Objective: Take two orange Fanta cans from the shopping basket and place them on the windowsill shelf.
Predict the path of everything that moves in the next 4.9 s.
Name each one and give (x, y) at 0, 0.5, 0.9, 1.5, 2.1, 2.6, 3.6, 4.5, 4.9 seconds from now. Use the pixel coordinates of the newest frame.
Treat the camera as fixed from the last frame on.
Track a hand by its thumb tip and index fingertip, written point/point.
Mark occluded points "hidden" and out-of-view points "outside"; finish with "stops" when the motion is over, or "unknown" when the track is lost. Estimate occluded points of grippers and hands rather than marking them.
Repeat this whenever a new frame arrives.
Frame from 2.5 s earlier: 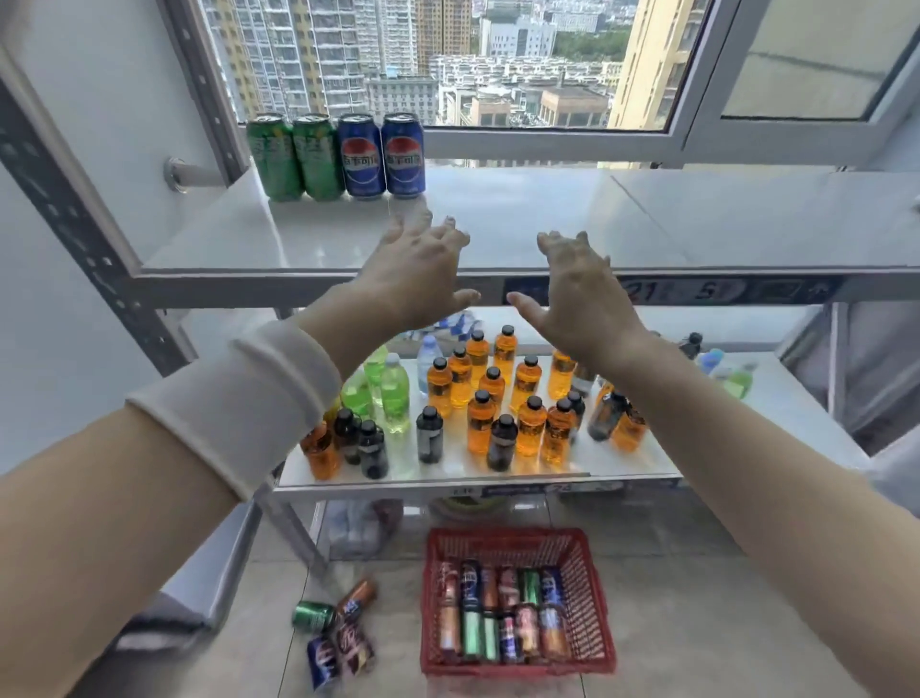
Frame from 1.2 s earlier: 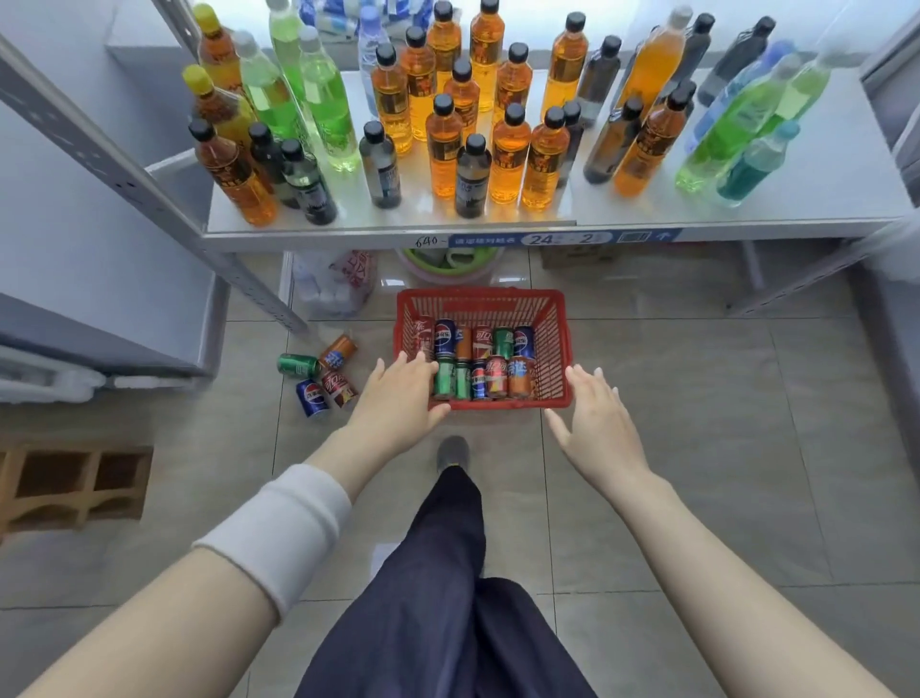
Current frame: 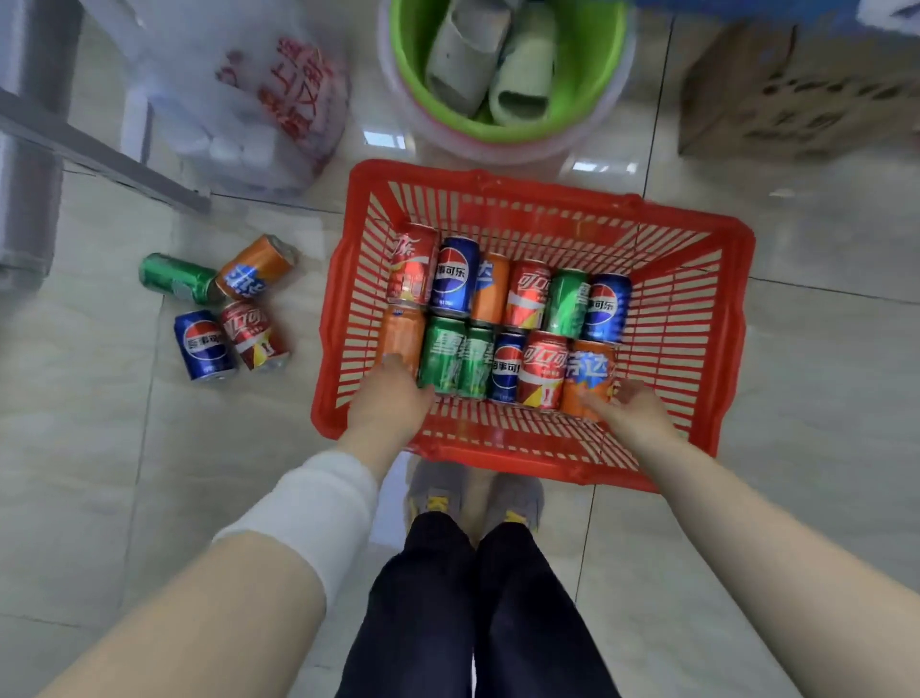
orange Fanta can: (401, 338) (405, 331) (405, 335) (411, 337) (517, 384) hidden hidden hidden hidden
orange Fanta can: (588, 379) (590, 381) (592, 382) (605, 382) (625, 401) hidden hidden hidden hidden
left hand: (429, 384)/(402, 368) (432, 353)/(374, 330) (417, 357)/(377, 334) (429, 359)/(382, 341) (522, 397)/(504, 368) unknown
right hand: (580, 396)/(600, 393) (562, 361)/(598, 368) (572, 363)/(599, 371) (584, 363)/(615, 372) (615, 377)/(625, 363) unknown

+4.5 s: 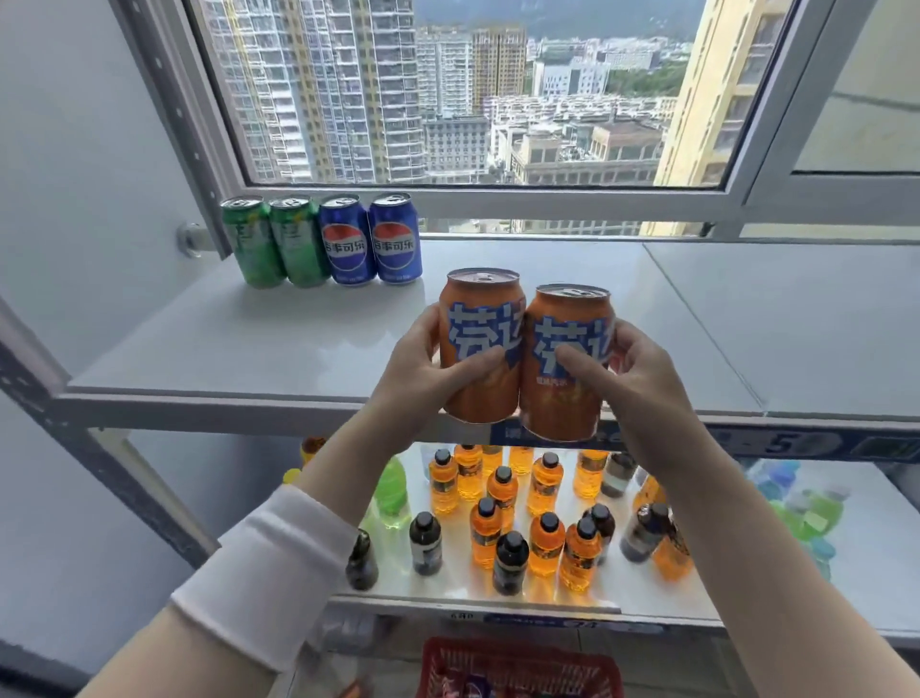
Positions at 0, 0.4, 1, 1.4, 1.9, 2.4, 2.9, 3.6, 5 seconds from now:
orange Fanta can: (482, 345) (469, 286) (459, 266) (458, 267) (457, 248) (443, 234) (440, 235) (440, 236) (346, 346)
orange Fanta can: (566, 361) (528, 289) (509, 258) (507, 255) (505, 244) (486, 227) (480, 225) (479, 226) (405, 348)
left hand: (502, 354)/(485, 312) (482, 303)/(469, 258) (471, 286)/(458, 218) (475, 264)/(475, 215) (473, 245)/(478, 207) (457, 231)/(456, 201) (452, 230)/(455, 196) (454, 230)/(459, 191) (448, 597)/(447, 481)
right hand: (559, 352)/(562, 323) (523, 300)/(542, 265) (509, 278)/(525, 234) (503, 250)/(519, 205) (500, 243)/(513, 206) (481, 222)/(495, 185) (473, 220)/(488, 185) (473, 221)/(490, 185) (524, 611)/(563, 510)

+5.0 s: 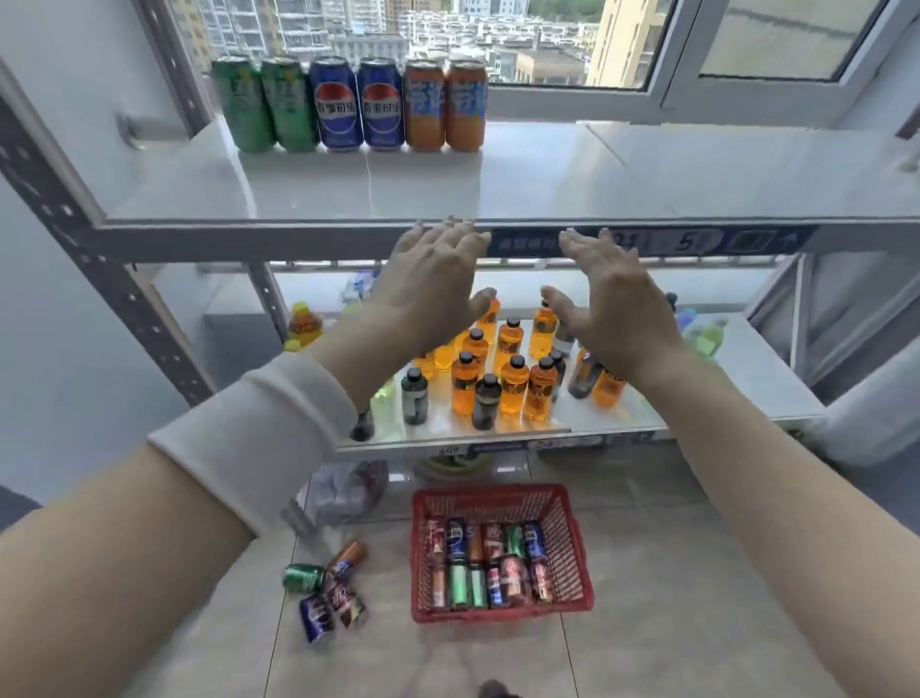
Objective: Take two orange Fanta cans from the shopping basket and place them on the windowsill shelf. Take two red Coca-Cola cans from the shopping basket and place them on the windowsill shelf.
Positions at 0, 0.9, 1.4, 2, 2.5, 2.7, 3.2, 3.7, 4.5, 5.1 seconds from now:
red Coca-Cola can: (436, 538) (436, 538) (436, 538) (436, 538) (436, 538) (436, 533) (439, 536) (488, 540) (545, 391) (537, 233)
red Coca-Cola can: (513, 580) (513, 580) (513, 580) (513, 580) (510, 573) (512, 577) (513, 572) (522, 538) (591, 413) (601, 258)
left hand: (495, 286)/(486, 223) (534, 627)/(506, 558) (521, 591)/(502, 539) (482, 537)/(467, 525) (438, 541)/(447, 551) (436, 539)/(442, 547) (444, 538)/(445, 549) (495, 553)/(485, 555) (558, 400)/(520, 401) (562, 271)/(521, 223)
right hand: (543, 287)/(562, 233) (632, 666)/(631, 599) (600, 616)/(596, 566) (530, 548)/(535, 523) (501, 579)/(513, 581) (500, 580)/(515, 574) (499, 575)/(511, 570) (510, 543)/(514, 532) (587, 413)/(579, 398) (589, 263)/(590, 245)

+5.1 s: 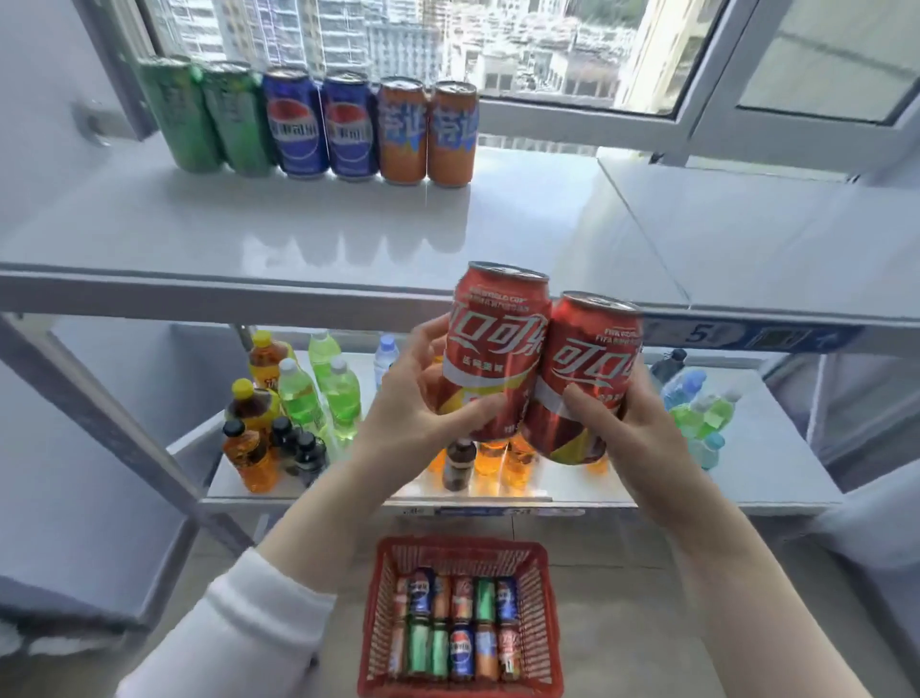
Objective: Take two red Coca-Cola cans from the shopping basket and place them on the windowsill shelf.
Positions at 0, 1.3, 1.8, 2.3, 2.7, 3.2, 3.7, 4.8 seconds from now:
red Coca-Cola can: (492, 350) (527, 153) (523, 157) (530, 152) (528, 158) (513, 138) (506, 141) (505, 140)
red Coca-Cola can: (581, 377) (581, 169) (576, 167) (579, 159) (578, 163) (569, 144) (554, 143) (551, 143)
left hand: (519, 409)/(475, 328) (544, 176)/(511, 129) (538, 180)/(511, 140) (552, 131)/(537, 59) (548, 143)/(551, 110) (536, 121)/(531, 93) (532, 116)/(521, 93) (532, 118)/(516, 94)
right hand: (561, 393)/(570, 355) (567, 179)/(589, 146) (560, 180)/(582, 146) (579, 137)/(601, 79) (567, 150)/(574, 107) (562, 134)/(565, 104) (549, 131)/(549, 102) (539, 124)/(548, 97)

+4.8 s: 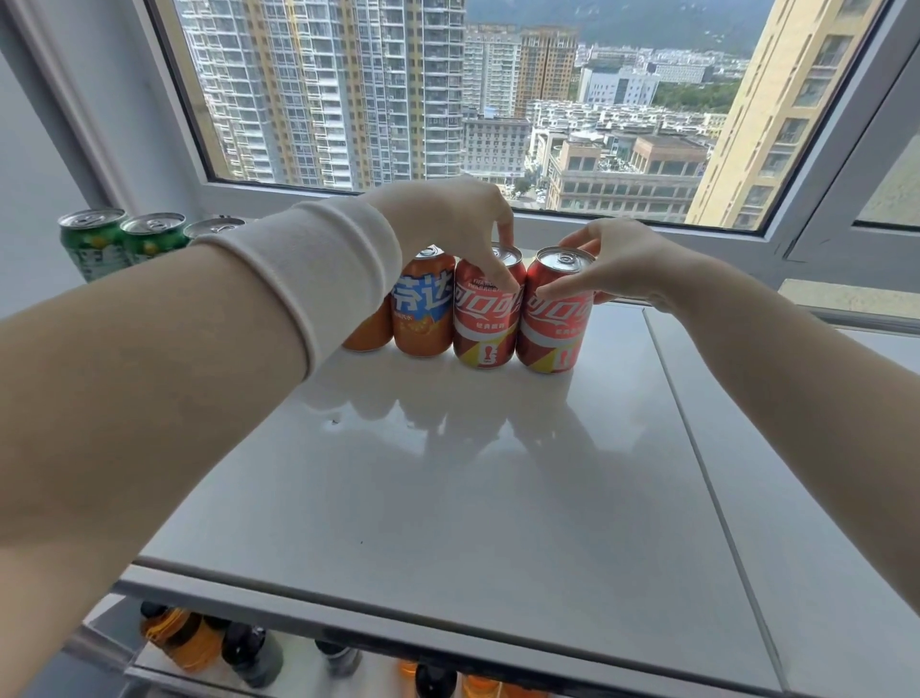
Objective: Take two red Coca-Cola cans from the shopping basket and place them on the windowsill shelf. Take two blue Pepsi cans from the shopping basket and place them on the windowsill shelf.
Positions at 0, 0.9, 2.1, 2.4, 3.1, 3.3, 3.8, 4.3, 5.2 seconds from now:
left hand: (520, 287)/(510, 246) (524, 269)/(498, 209) outside/(454, 614) outside unknown
right hand: (534, 293)/(558, 248) (532, 289)/(589, 226) outside/(676, 674) outside unknown

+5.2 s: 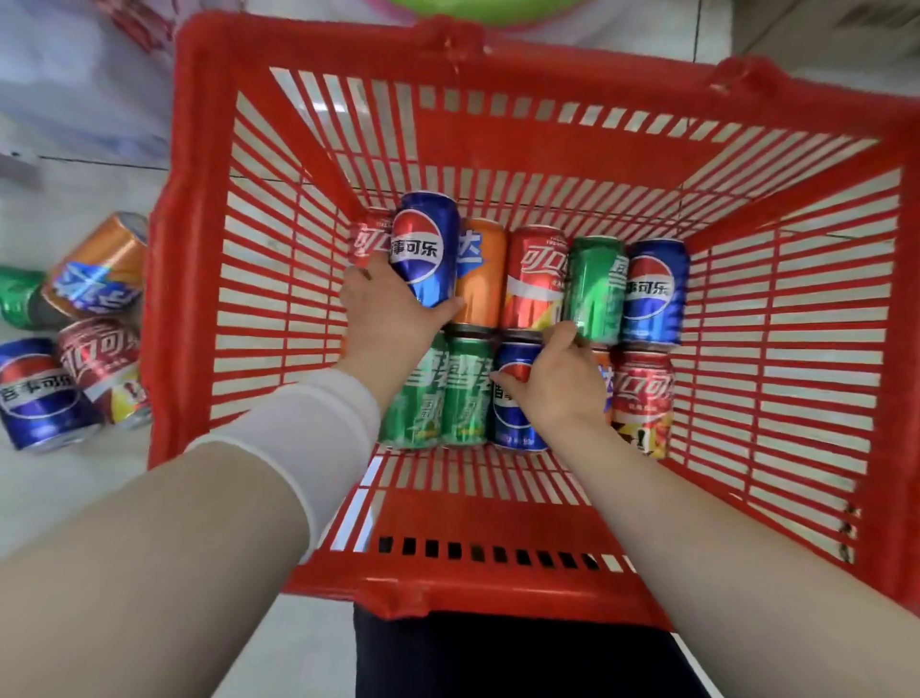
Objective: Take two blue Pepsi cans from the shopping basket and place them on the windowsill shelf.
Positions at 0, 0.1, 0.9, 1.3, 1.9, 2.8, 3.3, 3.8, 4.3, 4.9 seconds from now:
blue Pepsi can: (424, 248) (424, 246) (415, 290) hidden hidden hidden hidden hidden hidden hidden
blue Pepsi can: (517, 394) (517, 395) (569, 419) hidden hidden hidden hidden hidden hidden hidden
left hand: (458, 294)/(382, 261) (456, 292)/(384, 261) (444, 308)/(410, 308) unknown
right hand: (488, 367)/(551, 336) (490, 369)/(552, 337) (534, 426)/(583, 362) unknown

